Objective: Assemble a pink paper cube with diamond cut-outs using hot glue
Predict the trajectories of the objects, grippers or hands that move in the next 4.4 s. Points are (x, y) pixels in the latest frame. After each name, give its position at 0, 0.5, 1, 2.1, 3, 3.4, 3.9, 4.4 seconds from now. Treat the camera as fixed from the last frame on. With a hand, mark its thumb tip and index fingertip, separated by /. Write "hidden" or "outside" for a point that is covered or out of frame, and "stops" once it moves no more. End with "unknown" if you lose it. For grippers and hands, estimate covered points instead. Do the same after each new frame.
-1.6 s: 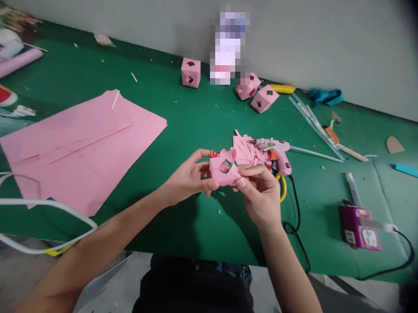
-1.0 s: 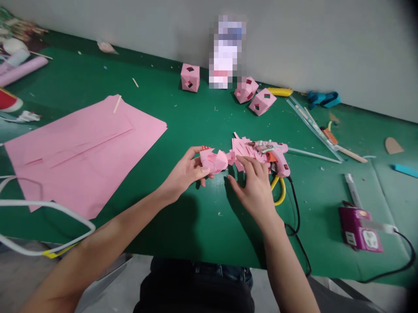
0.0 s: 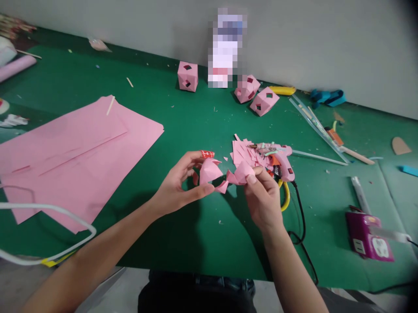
partly assembled pink paper cube: (212, 175) (212, 177) (211, 180) (218, 186) (216, 187) (216, 185) (215, 183) (214, 181)
folded pink paper corner piece: (244, 172) (250, 169) (241, 188) (239, 190) (233, 191) (251, 189) (253, 189) (248, 180)
folded pink paper corner piece: (231, 177) (227, 150) (229, 118) stops
left hand: (215, 187)/(211, 159) (215, 192)/(213, 161) (211, 192)/(215, 164) (219, 204)/(223, 168) (215, 188)/(227, 169) (213, 189)/(226, 168) (213, 185)/(223, 166) (212, 182)/(221, 164)
right hand: (248, 175)/(247, 179) (257, 171)/(253, 173) (252, 189)/(248, 174) (247, 199)/(247, 189) (240, 202)/(245, 190) (258, 196)/(255, 182) (246, 199)/(252, 184) (255, 185)/(253, 178)

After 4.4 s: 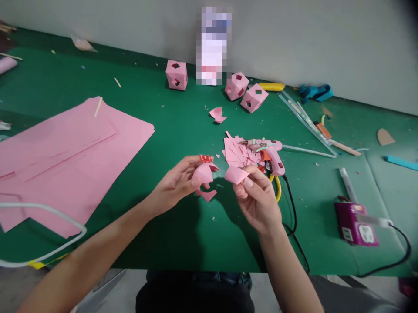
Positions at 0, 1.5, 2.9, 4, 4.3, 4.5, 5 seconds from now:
folded pink paper corner piece: (236, 176) (225, 188) (229, 188) (223, 181) (221, 182) (221, 181) (218, 183)
left hand: (201, 179)/(211, 161) (207, 189)/(215, 168) (207, 185)/(214, 168) (213, 203)/(215, 168) (213, 200)/(213, 166) (213, 198)/(212, 165) (209, 178)/(212, 162)
right hand: (243, 179)/(242, 174) (231, 180)/(229, 180) (233, 193)/(233, 181) (226, 186)/(227, 175) (223, 187)/(224, 175) (224, 185)/(223, 174) (220, 187)/(220, 177)

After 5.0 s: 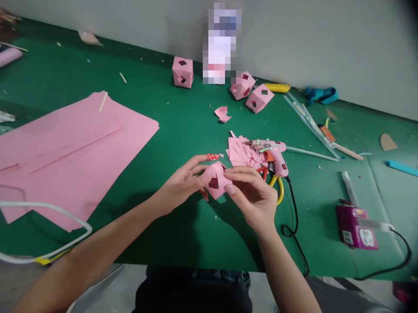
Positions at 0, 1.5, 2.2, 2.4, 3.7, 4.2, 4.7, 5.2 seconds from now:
left hand: (215, 177)/(217, 161) (213, 180)/(215, 162) (213, 181)/(214, 163) (215, 181)/(214, 162) (215, 185)/(215, 164) (215, 187)/(215, 165) (210, 176)/(209, 164) (211, 178)/(210, 164)

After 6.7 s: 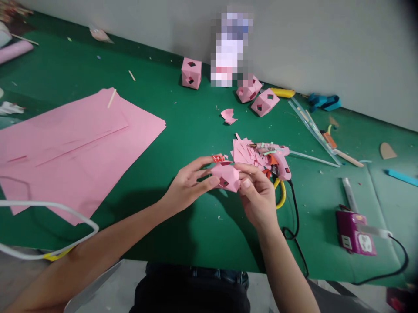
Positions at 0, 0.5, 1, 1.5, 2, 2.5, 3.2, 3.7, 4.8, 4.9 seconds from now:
partly assembled pink paper cube: (225, 177) (221, 173) (219, 172) (221, 169) (223, 174) (220, 173) (219, 178) (203, 166) (202, 174) (202, 176)
folded pink paper corner piece: (229, 116) (229, 116) (229, 116) (229, 116) (229, 116) (229, 116) (229, 116) (229, 116) (225, 172) (224, 176)
left hand: (221, 179)/(222, 161) (220, 179)/(217, 162) (219, 180)/(217, 162) (220, 184)/(217, 157) (221, 184)/(215, 165) (218, 180)/(213, 160) (216, 165)/(220, 163) (203, 152)/(210, 153) (197, 168)/(209, 155) (199, 170)/(211, 156)
right hand: (237, 180)/(234, 167) (228, 183)/(233, 172) (224, 184)/(228, 170) (227, 182)/(233, 167) (229, 182)/(232, 169) (221, 190)/(236, 160) (212, 189)/(222, 169) (239, 146)/(237, 136) (236, 172)/(233, 156) (233, 175)/(231, 158)

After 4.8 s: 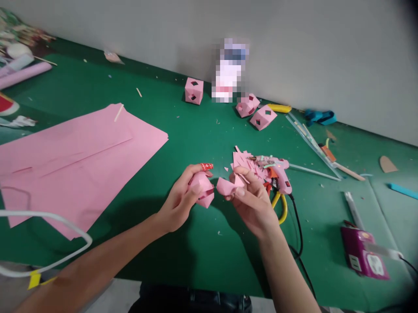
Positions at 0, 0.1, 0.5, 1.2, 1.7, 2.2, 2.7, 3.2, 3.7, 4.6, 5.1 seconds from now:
partly assembled pink paper cube: (202, 189) (202, 190) (203, 192) (205, 191) (205, 190) (204, 189) (206, 191) (210, 188) (204, 188) (207, 195) (209, 194)
folded pink paper corner piece: (225, 187) (224, 192) (224, 197) (221, 193) (220, 189) (224, 187) (220, 189) (218, 190) (217, 188) (212, 194) (218, 196)
left hand: (198, 182)/(210, 169) (200, 184)/(211, 170) (205, 185)/(215, 171) (204, 182)/(215, 171) (201, 179)/(214, 169) (199, 185)/(213, 169) (201, 191)/(219, 170) (210, 196)/(219, 169) (219, 200)/(213, 177) (210, 182)/(208, 163) (222, 211)/(214, 170)
right hand: (235, 188)/(233, 171) (233, 190)/(231, 173) (230, 187)/(225, 177) (228, 181)/(225, 182) (217, 198)/(219, 174) (222, 196)/(226, 175) (218, 199)/(222, 178) (216, 199)/(217, 175) (220, 194)/(220, 182) (218, 198)/(214, 186) (220, 208)/(214, 190)

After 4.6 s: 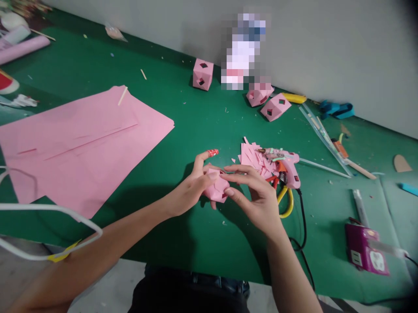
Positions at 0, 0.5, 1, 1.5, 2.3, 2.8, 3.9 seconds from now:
partly assembled pink paper cube: (215, 185) (218, 185) (220, 177) (221, 177) (222, 178) stops
folded pink paper corner piece: (222, 185) (228, 187) (232, 178) (235, 178) stops
left hand: (220, 173)/(217, 153) (231, 203)/(223, 160) (228, 196)/(232, 168) (224, 200)/(230, 174) (224, 204)/(233, 177) (226, 205)/(234, 178) (228, 208)/(231, 172)
right hand: (227, 189)/(224, 177) (229, 199)/(225, 181) (230, 187)/(234, 172) (232, 188)/(239, 173) (237, 188)/(243, 172) (237, 189)/(242, 172) (239, 184)/(241, 175)

